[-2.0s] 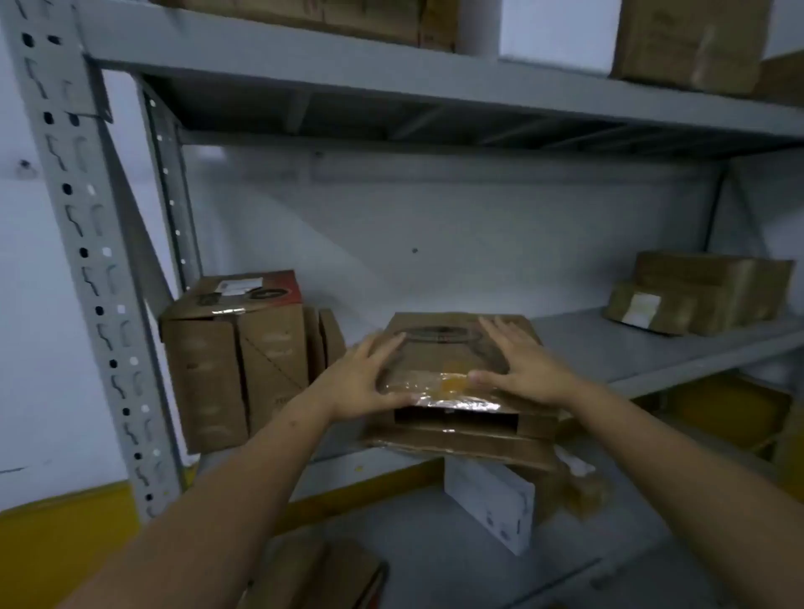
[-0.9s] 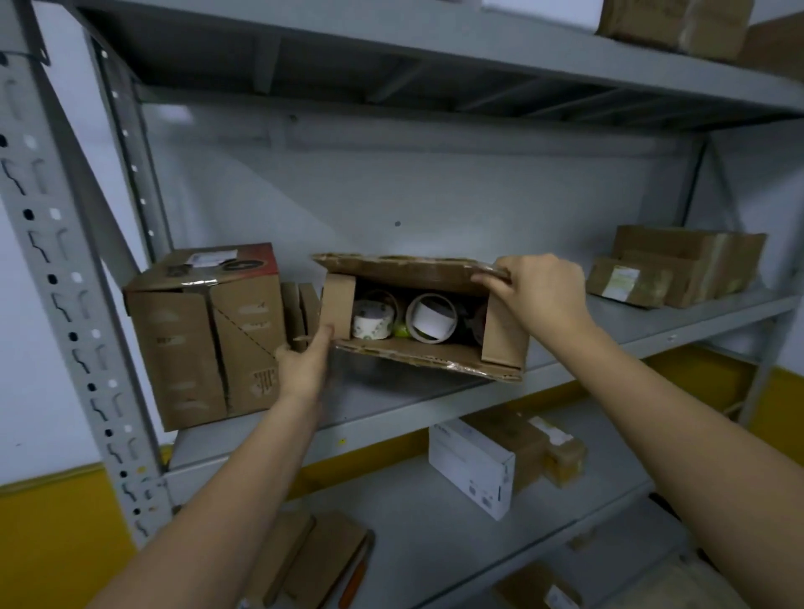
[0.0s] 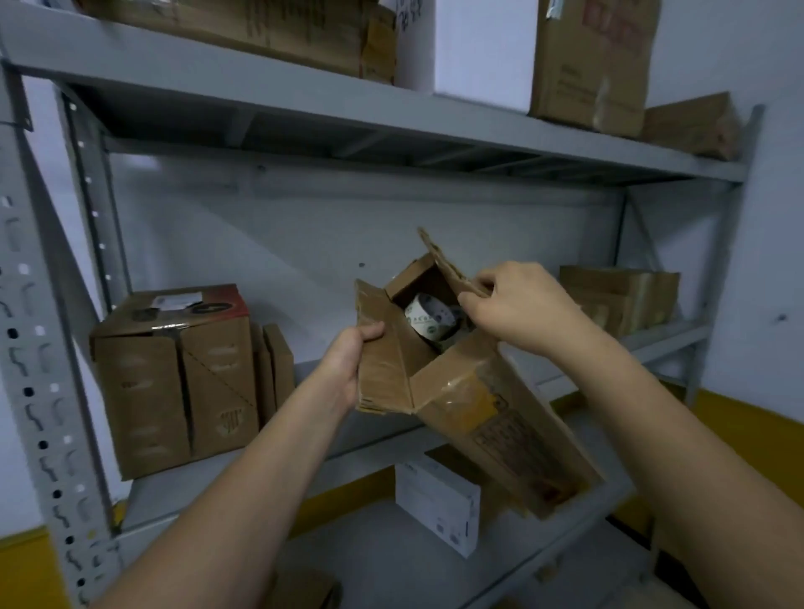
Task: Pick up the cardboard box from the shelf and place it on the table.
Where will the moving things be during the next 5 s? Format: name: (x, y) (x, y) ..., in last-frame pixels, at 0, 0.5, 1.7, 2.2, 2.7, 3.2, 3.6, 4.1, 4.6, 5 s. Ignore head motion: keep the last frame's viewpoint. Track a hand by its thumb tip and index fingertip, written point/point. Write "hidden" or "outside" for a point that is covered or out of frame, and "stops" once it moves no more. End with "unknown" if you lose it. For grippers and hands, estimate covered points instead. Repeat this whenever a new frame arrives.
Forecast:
long narrow cardboard box: (465, 383) (538, 467) outside outside hidden hidden hidden hidden hidden hidden
left hand: (389, 329)/(400, 336) (498, 385)/(515, 387) outside outside unknown
right hand: (461, 291)/(484, 307) (574, 404)/(580, 370) outside outside unknown

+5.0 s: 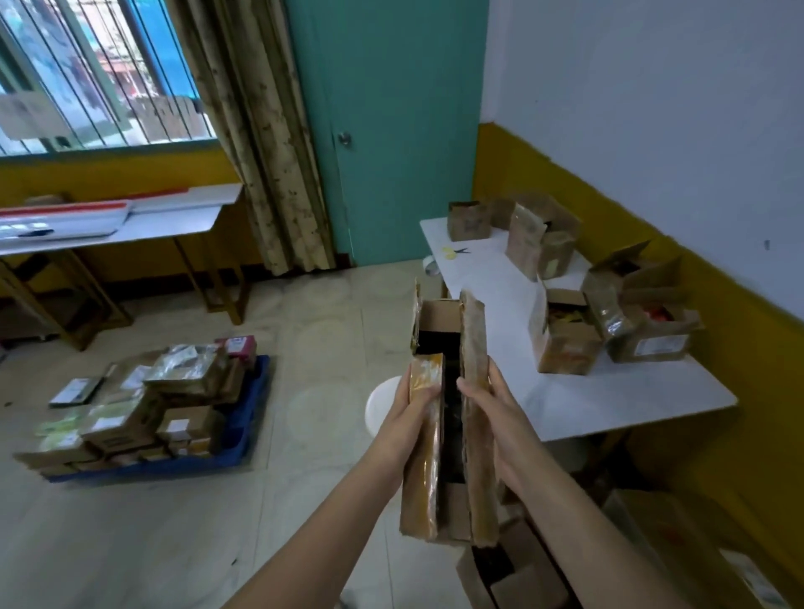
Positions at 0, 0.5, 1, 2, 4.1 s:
long narrow cardboard box: (448, 421) (357, 297) (345, 240) (409, 173) (467, 189)
left hand: (442, 379)/(440, 357) (347, 268)/(358, 259) (340, 215)/(351, 216) (421, 169)/(432, 171) (433, 231)/(435, 237)
right hand: (453, 379)/(476, 349) (355, 259)/(384, 256) (348, 213)/(371, 210) (428, 159)/(436, 161) (442, 214)/(448, 217)

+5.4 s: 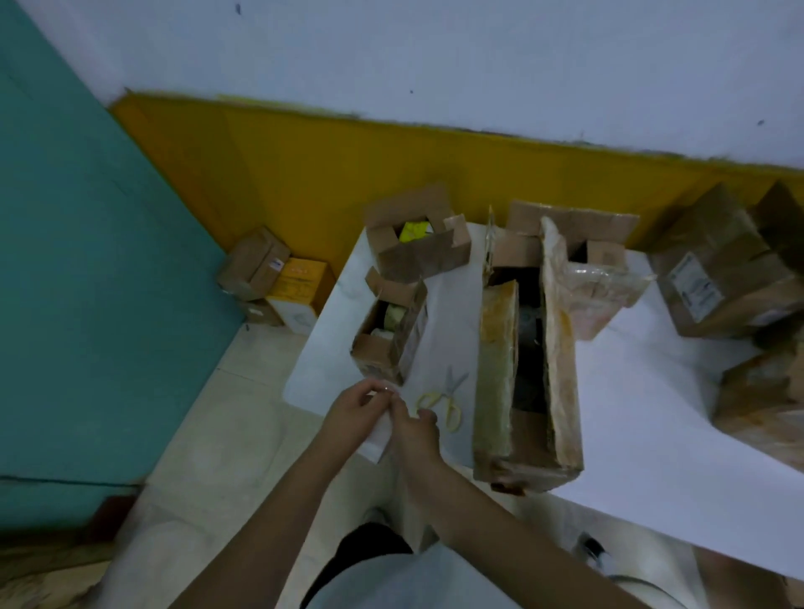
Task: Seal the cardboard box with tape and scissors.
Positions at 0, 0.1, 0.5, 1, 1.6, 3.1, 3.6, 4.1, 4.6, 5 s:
long narrow cardboard box: (528, 364) (528, 364) (528, 364) (528, 364) (543, 360) (597, 352) (609, 326) stops
roll of clear packing tape: (376, 436) (367, 411) (414, 326) (547, 255) (572, 265) (622, 286) (621, 293) (643, 294) (631, 301) (628, 267)
left hand: (386, 393)/(396, 397) (374, 368)/(385, 372) (422, 279)/(436, 285) (493, 259)/(476, 247) (537, 287)/(514, 260) (569, 295)/(564, 288) (537, 258)/(538, 279) (567, 273)/(565, 276) (572, 265)/(567, 276) (535, 264)/(540, 271)
right hand: (393, 392)/(407, 408) (387, 370)/(386, 379) (456, 250)/(436, 250) (601, 163)/(573, 158) (565, 165)/(543, 164) (533, 260)/(531, 273) (533, 262)/(531, 278) (547, 259)/(533, 266) (609, 280)/(629, 269) (578, 223)/(630, 242)

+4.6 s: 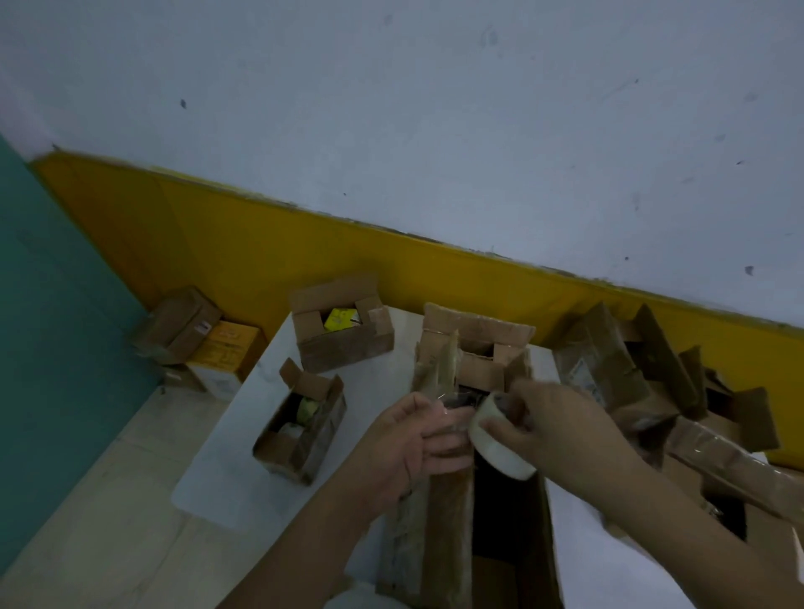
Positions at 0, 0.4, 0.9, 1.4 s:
long narrow cardboard box: (475, 492) (475, 492) (475, 492) (440, 491)
roll of clear packing tape: (504, 437) (498, 408) stops
left hand: (446, 407)/(443, 418) (423, 393)/(427, 400) (430, 400)/(428, 410) (436, 388)/(416, 419)
right hand: (481, 421)/(500, 408) (455, 365)/(498, 387) (444, 362)/(478, 372) (439, 368)/(479, 375)

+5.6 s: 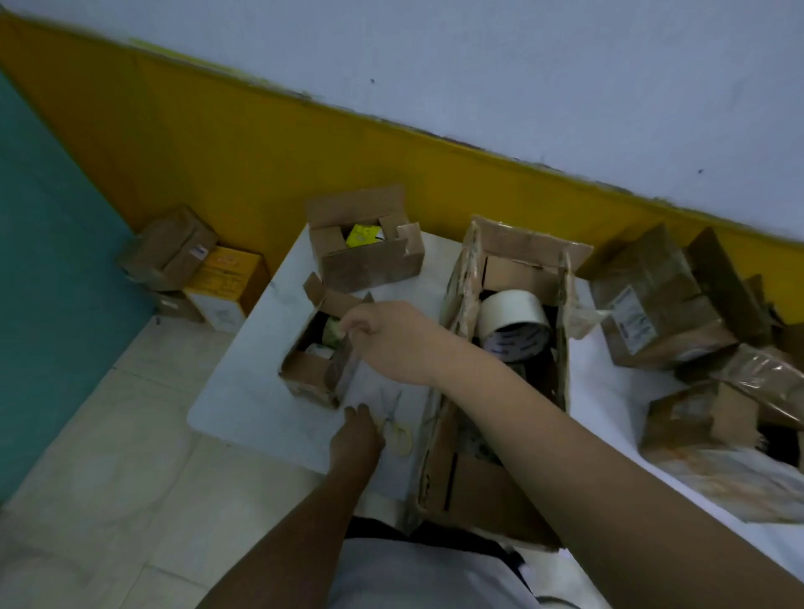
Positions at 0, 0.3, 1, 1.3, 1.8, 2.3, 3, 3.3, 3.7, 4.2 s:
roll of clear packing tape: (514, 325) (514, 325) (514, 325) (514, 325) (514, 325) (519, 328) (534, 329) (536, 328) (542, 327) (549, 325)
yellow-handled scissors: (391, 423) (391, 404) (586, 182) (609, 192) (536, 323) (495, 381) (500, 370) (510, 352) (510, 345) (516, 347)
left hand: (377, 436)/(367, 426) (373, 405)/(372, 409) (486, 239)/(527, 217) (516, 246)/(567, 202) (532, 232)/(528, 233) (535, 333)/(523, 326) (540, 329)/(551, 336) (544, 329)/(553, 337) (547, 329)/(554, 335) (561, 329)/(562, 331)
right hand: (359, 325)/(356, 336) (412, 281)/(386, 293) (511, 241)/(526, 239) (522, 247)/(522, 225) (490, 330)/(480, 351) (474, 373)/(458, 407) (483, 360)/(460, 399) (496, 345)/(470, 376) (499, 341)/(470, 373) (499, 345)/(474, 380)

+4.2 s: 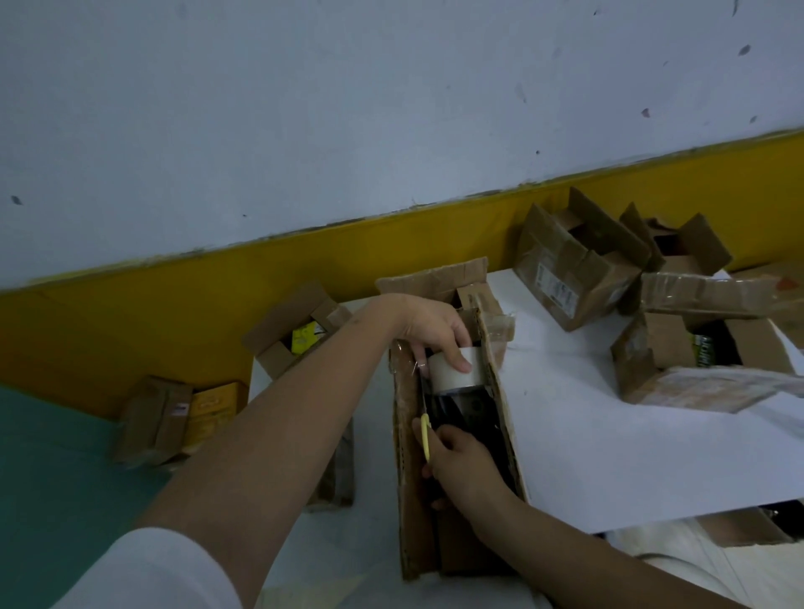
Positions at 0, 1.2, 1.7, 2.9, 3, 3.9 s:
roll of clear packing tape: (456, 372) (444, 331) (470, 323) (476, 269) (478, 256) (663, 391)
yellow-handled scissors: (425, 421) (507, 406) (465, 439) (495, 406) (574, 368) (603, 437)
left hand: (467, 369)/(471, 368) (448, 322)/(450, 326) (464, 315)/(471, 311) (459, 263)/(468, 255) (460, 245)/(471, 242) (647, 403)/(662, 370)
right hand: (420, 416)/(420, 450) (495, 406)/(471, 415) (450, 455)/(477, 473) (491, 411)/(492, 437) (562, 377)/(556, 394) (636, 321)/(608, 353)

